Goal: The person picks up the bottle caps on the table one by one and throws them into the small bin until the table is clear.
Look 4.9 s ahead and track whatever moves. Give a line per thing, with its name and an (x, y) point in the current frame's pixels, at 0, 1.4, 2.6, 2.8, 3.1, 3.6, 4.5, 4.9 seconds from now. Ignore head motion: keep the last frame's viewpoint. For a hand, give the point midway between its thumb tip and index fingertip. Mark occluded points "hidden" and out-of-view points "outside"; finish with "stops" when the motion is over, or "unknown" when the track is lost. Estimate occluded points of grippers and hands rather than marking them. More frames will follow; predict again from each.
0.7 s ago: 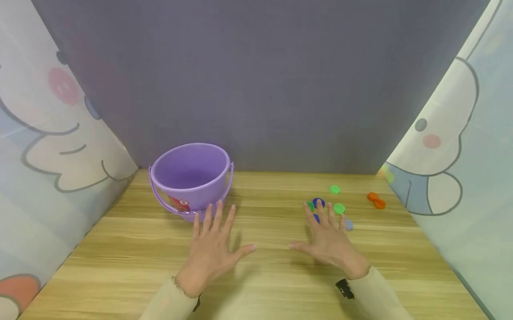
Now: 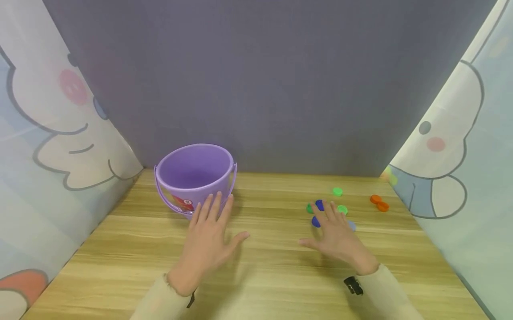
left hand: (237, 219) (216, 193) (212, 185) stops
right hand: (308, 225) (320, 215) (335, 207) (338, 206) (343, 204) (351, 207) (357, 223) (354, 228)

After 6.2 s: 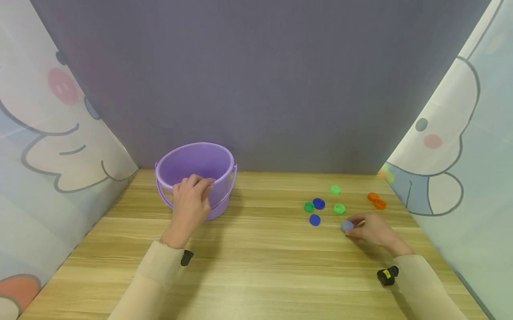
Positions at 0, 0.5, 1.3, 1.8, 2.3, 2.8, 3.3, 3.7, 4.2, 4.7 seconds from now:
purple plastic bucket: (196, 180) (198, 181) (206, 182) (211, 184) (216, 185) (219, 186) (223, 188) (226, 188) (230, 189) (234, 189)
pale blue bottle cap: (347, 227) (343, 225) (334, 221) (330, 217) (327, 213) (322, 210) (317, 205) (314, 201) (308, 196) (304, 192)
left hand: (208, 187) (209, 188) (214, 191) (217, 194) (221, 196) (225, 199) (228, 201) (231, 201) (234, 203) (237, 204)
right hand: (351, 232) (346, 231) (337, 226) (334, 223) (330, 219) (324, 216) (319, 210) (314, 206) (309, 202) (305, 197)

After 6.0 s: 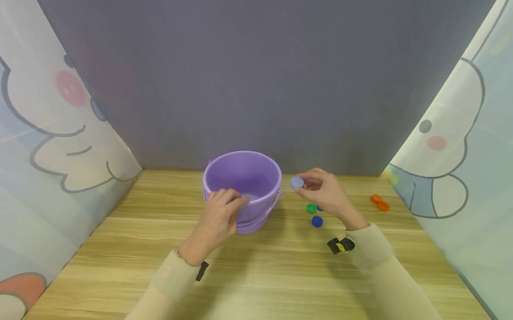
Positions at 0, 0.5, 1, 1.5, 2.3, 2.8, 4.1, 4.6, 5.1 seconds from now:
pale blue bottle cap: (297, 183) (293, 179) (287, 178) (282, 175) (274, 172) (268, 180) hidden hidden hidden
right hand: (297, 186) (292, 184) (285, 182) (281, 179) (273, 176) (269, 171) (293, 182) (301, 190) (309, 193)

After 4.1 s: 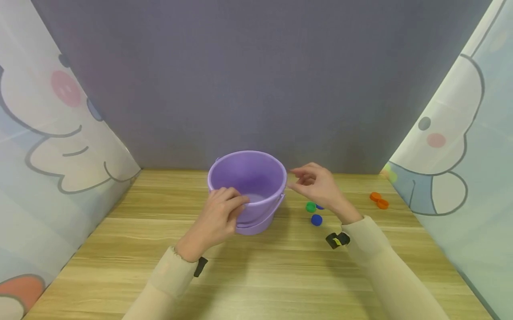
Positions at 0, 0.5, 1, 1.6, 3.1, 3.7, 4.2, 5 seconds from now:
right hand: (291, 181) (300, 189) (307, 192) (315, 196) (322, 213) (318, 216) (317, 219) (316, 223)

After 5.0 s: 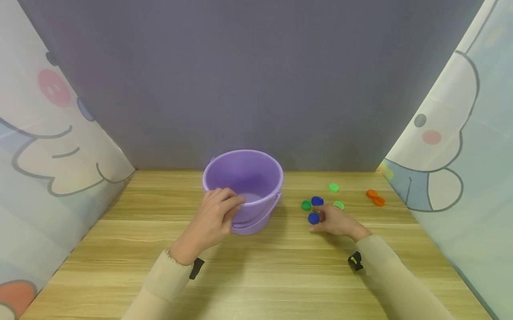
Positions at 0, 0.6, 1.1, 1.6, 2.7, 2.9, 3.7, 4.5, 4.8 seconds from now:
dark blue bottle cap: (314, 218) (315, 218) (316, 218) (316, 218) (312, 212) (311, 210) (308, 205) (305, 200) (304, 198)
right hand: (313, 221) (314, 224) (315, 223) (316, 224) (313, 217) (313, 215) (310, 210) (306, 205) (305, 203)

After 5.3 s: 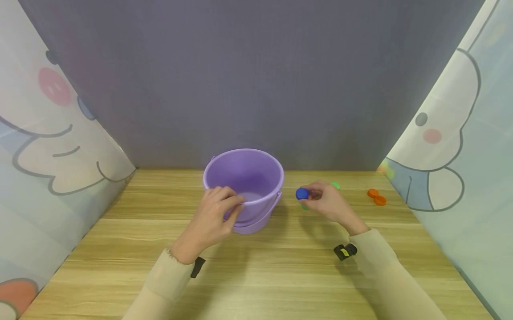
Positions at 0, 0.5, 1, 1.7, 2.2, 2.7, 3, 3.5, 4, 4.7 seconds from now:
dark blue bottle cap: (302, 194) (300, 190) (297, 187) (295, 180) (291, 176) (286, 173) (283, 171) (277, 169) (271, 169) (264, 179)
right hand: (302, 199) (299, 194) (297, 190) (293, 184) (289, 179) (284, 177) (281, 175) (275, 173) (269, 173) (264, 172)

